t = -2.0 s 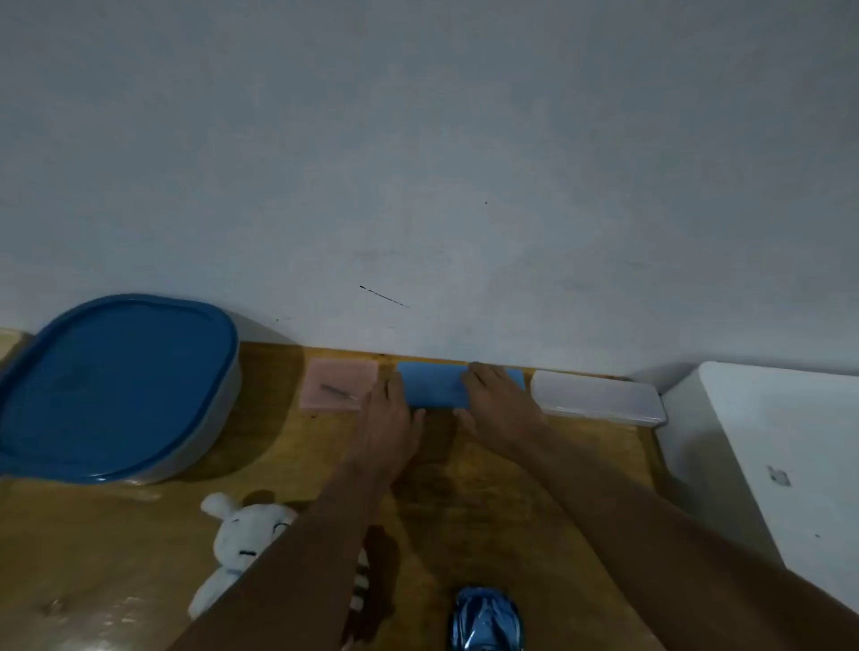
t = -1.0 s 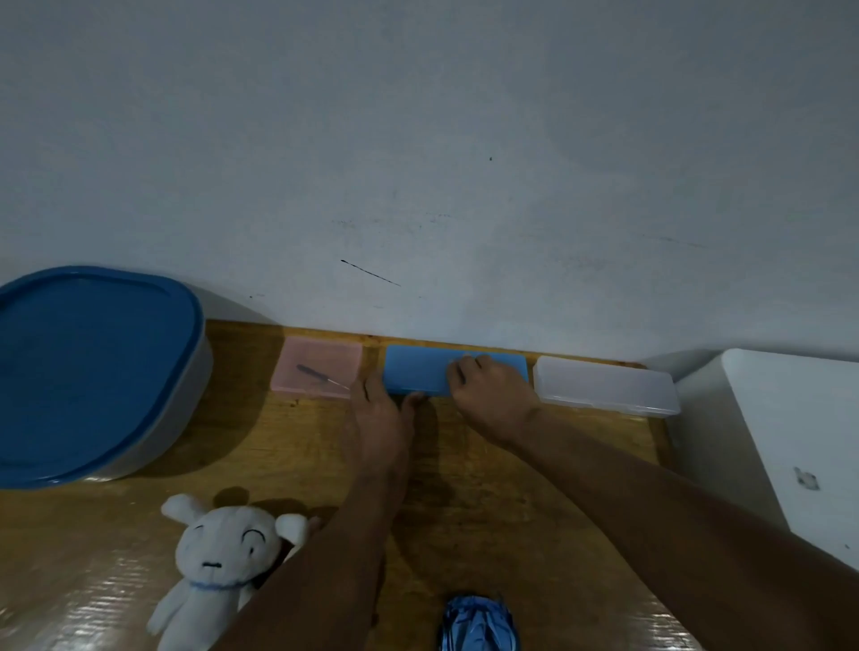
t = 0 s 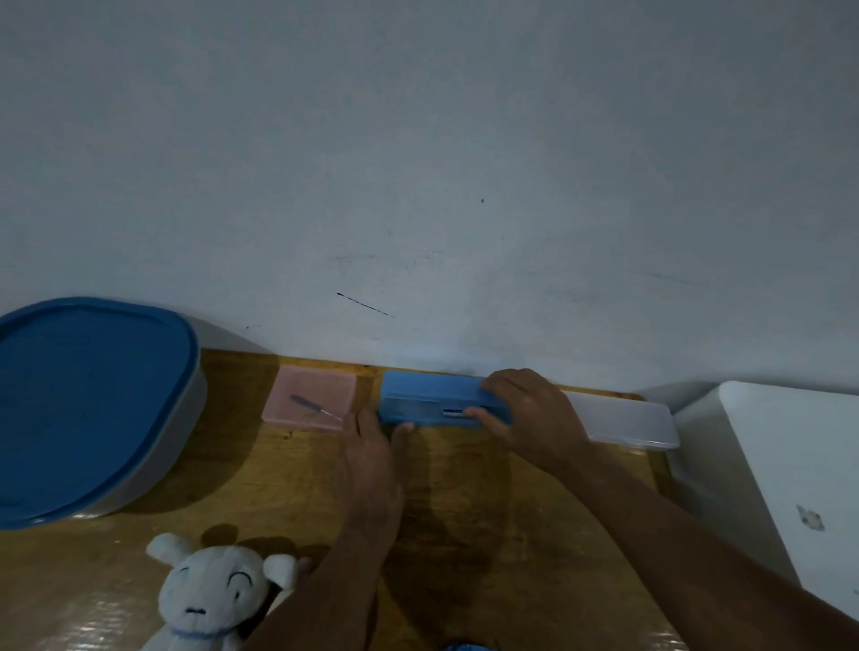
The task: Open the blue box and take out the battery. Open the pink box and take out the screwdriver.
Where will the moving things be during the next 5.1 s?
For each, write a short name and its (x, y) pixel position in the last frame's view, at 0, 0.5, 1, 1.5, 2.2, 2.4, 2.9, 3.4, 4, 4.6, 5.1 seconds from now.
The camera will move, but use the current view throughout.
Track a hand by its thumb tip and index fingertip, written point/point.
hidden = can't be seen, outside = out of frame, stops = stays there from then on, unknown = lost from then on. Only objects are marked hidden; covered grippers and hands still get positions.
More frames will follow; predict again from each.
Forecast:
bunch of dark blue batteries: (456, 411) (456, 411) (464, 417) (466, 417) (467, 417) (456, 469) (465, 481) (473, 493) stops
left hand: (409, 419)/(379, 403) (413, 432)/(383, 424) (412, 432)/(383, 425) (413, 436)/(386, 431) (411, 432)/(386, 425) (411, 431)/(387, 428) (408, 427)/(386, 420) (410, 420)/(388, 406) (408, 416)/(389, 406) (401, 409)/(384, 409) (404, 430)/(384, 402)
right hand: (470, 406)/(487, 391) (483, 367)/(502, 358) (464, 404)/(473, 401) (453, 409)/(467, 416) (448, 389)/(462, 428) (434, 448)/(457, 466) (445, 448)/(456, 440) (496, 376)/(498, 354) (494, 449)/(483, 416) (490, 457)/(480, 425) (472, 445)/(475, 407)

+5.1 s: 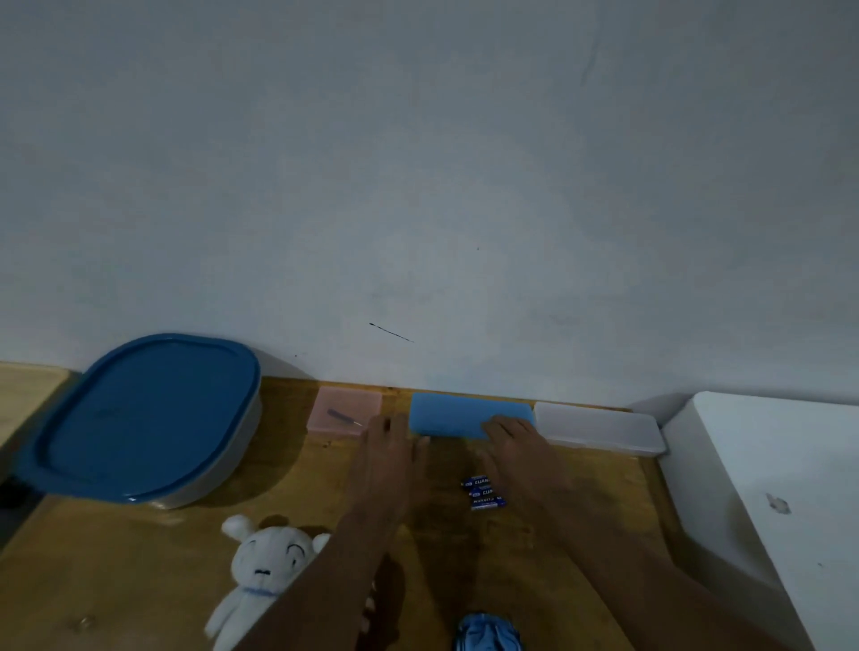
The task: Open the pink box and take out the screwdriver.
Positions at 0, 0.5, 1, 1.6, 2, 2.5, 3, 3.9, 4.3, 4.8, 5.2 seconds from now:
left hand: (425, 429)/(408, 409) (336, 499)/(328, 462) (304, 443)/(301, 412) (322, 433)/(318, 406) (322, 429)/(323, 404) (322, 430)/(321, 404) (322, 430)/(324, 410) stops
right hand: (481, 445)/(483, 415) (398, 499)/(403, 458) (336, 440)/(346, 415) (336, 434)/(345, 406) (338, 431)/(352, 412) (341, 427)/(351, 412) (340, 424)/(346, 410) (337, 422)/(349, 409) (333, 428)/(345, 407) (334, 399)/(344, 394) (350, 369)/(365, 366)

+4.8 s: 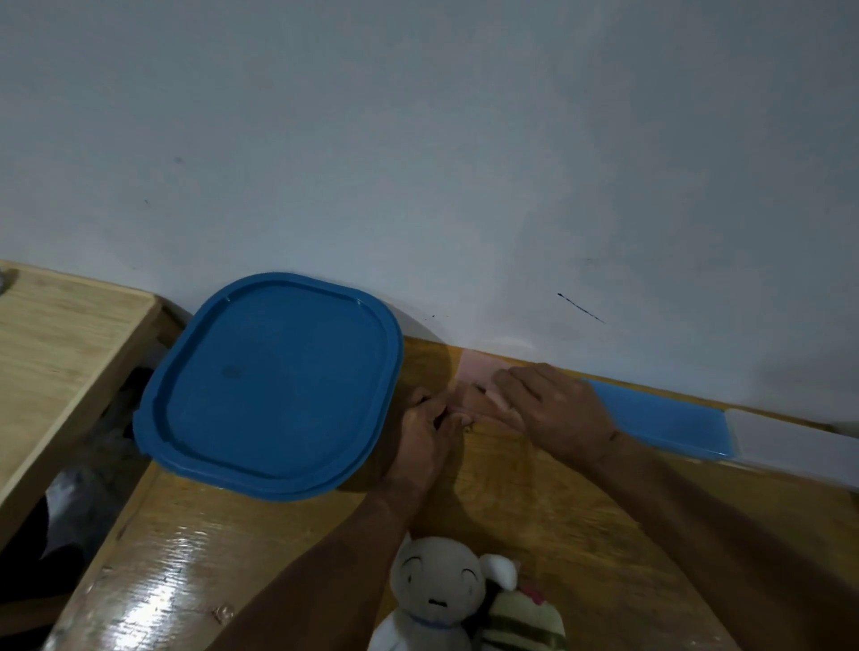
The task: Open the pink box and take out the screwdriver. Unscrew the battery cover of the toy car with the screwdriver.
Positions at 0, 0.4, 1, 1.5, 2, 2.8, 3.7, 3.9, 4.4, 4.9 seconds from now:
small screwdriver: (488, 398) (488, 398) (488, 398) (481, 400) (503, 385) outside outside outside outside outside
left hand: (465, 410)/(455, 384) (467, 411)/(460, 392) (460, 418)/(455, 392) (462, 421)/(456, 391) (451, 422)/(453, 382) outside outside outside outside outside
right hand: (495, 384)/(501, 377) (516, 347)/(530, 343) (527, 360)/(520, 362) (485, 395)/(491, 398) (507, 387)/(507, 373) outside outside outside outside outside

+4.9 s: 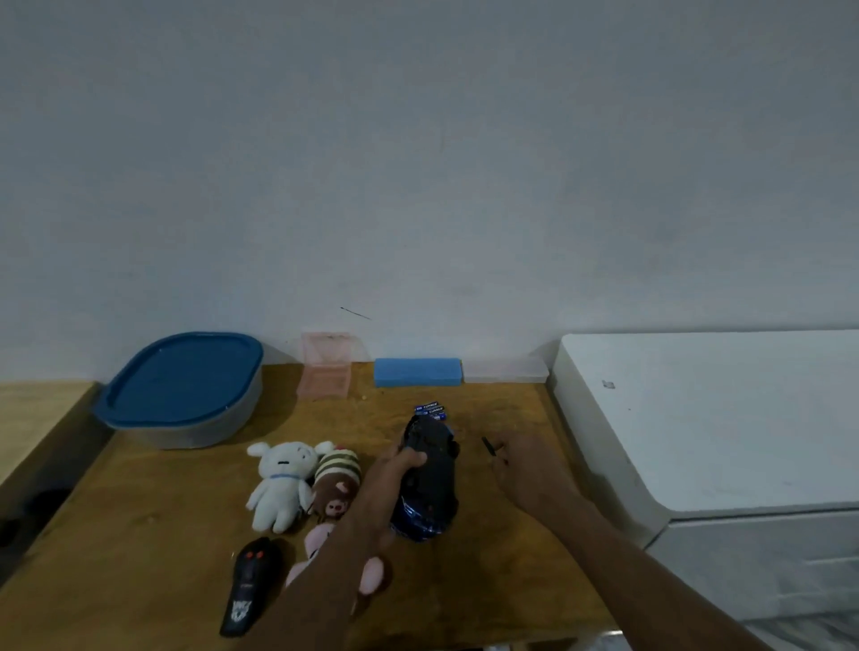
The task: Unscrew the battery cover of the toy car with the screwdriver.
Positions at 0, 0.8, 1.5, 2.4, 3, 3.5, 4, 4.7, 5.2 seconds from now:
small screwdriver: (491, 450) (445, 433) (474, 383) (487, 372) (477, 370) (483, 370) (480, 363) (471, 355) (454, 354)
blue toy car: (427, 477) (395, 499) (449, 444) (467, 429) (464, 434) (466, 431) (464, 426) (456, 421) (441, 420)
black battery cover: (428, 472) (400, 491) (448, 436) (465, 422) (462, 427) (464, 424) (462, 418) (454, 414) (440, 413)
left hand: (428, 460)/(428, 441) (407, 535)/(396, 430) (467, 478)/(422, 384) (484, 462)/(439, 374) (481, 467)/(437, 376) (482, 465)/(439, 372) (479, 456)/(436, 368) (473, 451)/(428, 362) (458, 453)/(418, 362)
right hand: (489, 450)/(489, 463) (445, 426)/(452, 399) (474, 380)/(483, 367) (484, 370)/(494, 365) (472, 368)/(479, 363) (479, 359)/(485, 357) (476, 356)/(475, 343) (468, 351)/(472, 341) (453, 356)/(459, 343)

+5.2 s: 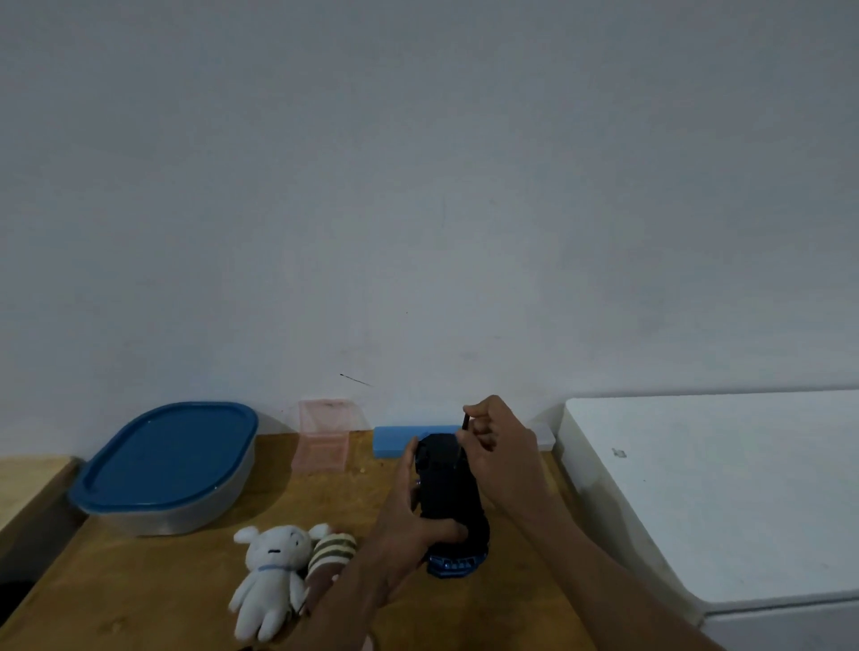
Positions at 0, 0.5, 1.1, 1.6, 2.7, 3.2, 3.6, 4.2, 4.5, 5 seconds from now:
small screwdriver: (463, 431) (432, 441) (416, 466) (458, 470) (596, 638) (598, 645) outside stops
blue toy car: (451, 503) (414, 511) (392, 543) (439, 541) (548, 638) (542, 635) (519, 624) (419, 626) outside (376, 649)
black battery cover: (448, 494) (403, 504) (377, 539) (434, 535) (561, 628) (556, 627) (532, 617) (413, 623) (374, 648) (351, 643)
left hand: (470, 541)/(423, 437) (428, 548)/(391, 443) (408, 582)/(376, 464) (457, 577)/(414, 467) outside/(505, 566) outside/(499, 564) outside/(481, 550) outside/(403, 543) outside/(378, 566) outside/(363, 561)
right hand: (461, 430)/(466, 416) (432, 438)/(440, 424) (417, 461)/(424, 443) (450, 469)/(460, 445) (595, 649)/(581, 617) (590, 646)/(586, 618) (563, 590)/(560, 581) (414, 594)/(410, 559) (379, 628)/(377, 585) (365, 630)/(366, 589)

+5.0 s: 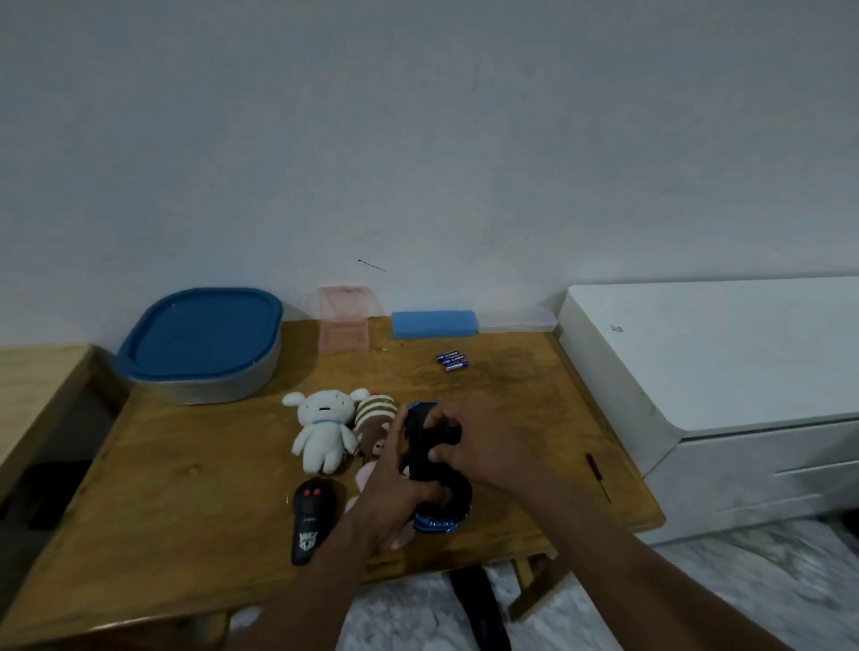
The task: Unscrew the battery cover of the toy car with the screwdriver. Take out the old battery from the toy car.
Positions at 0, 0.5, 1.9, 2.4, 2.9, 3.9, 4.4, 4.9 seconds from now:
blue toy car: (435, 466) (459, 454) (524, 458) (507, 437) (472, 423) (485, 411) (523, 415) (519, 439)
black battery cover: (429, 452) (460, 436) (593, 481) stops
blue and white battery: hidden hidden (519, 442) (502, 420) (470, 408) (482, 390) (551, 379) hidden
left hand: (447, 502)/(415, 407) (475, 487)/(439, 400) (544, 485)/(489, 414) (524, 462)/(474, 391) (492, 446)/(441, 374) (502, 440)/(457, 358) (538, 443)/(496, 366) (535, 471)/(496, 382)
right hand: (429, 451)/(425, 423) (478, 431)/(450, 413) (597, 473)/(566, 463) (529, 423)/(518, 413) (491, 421)/(485, 403) (485, 385)/(494, 378) (531, 377)/(526, 379) (524, 422)/(494, 419)

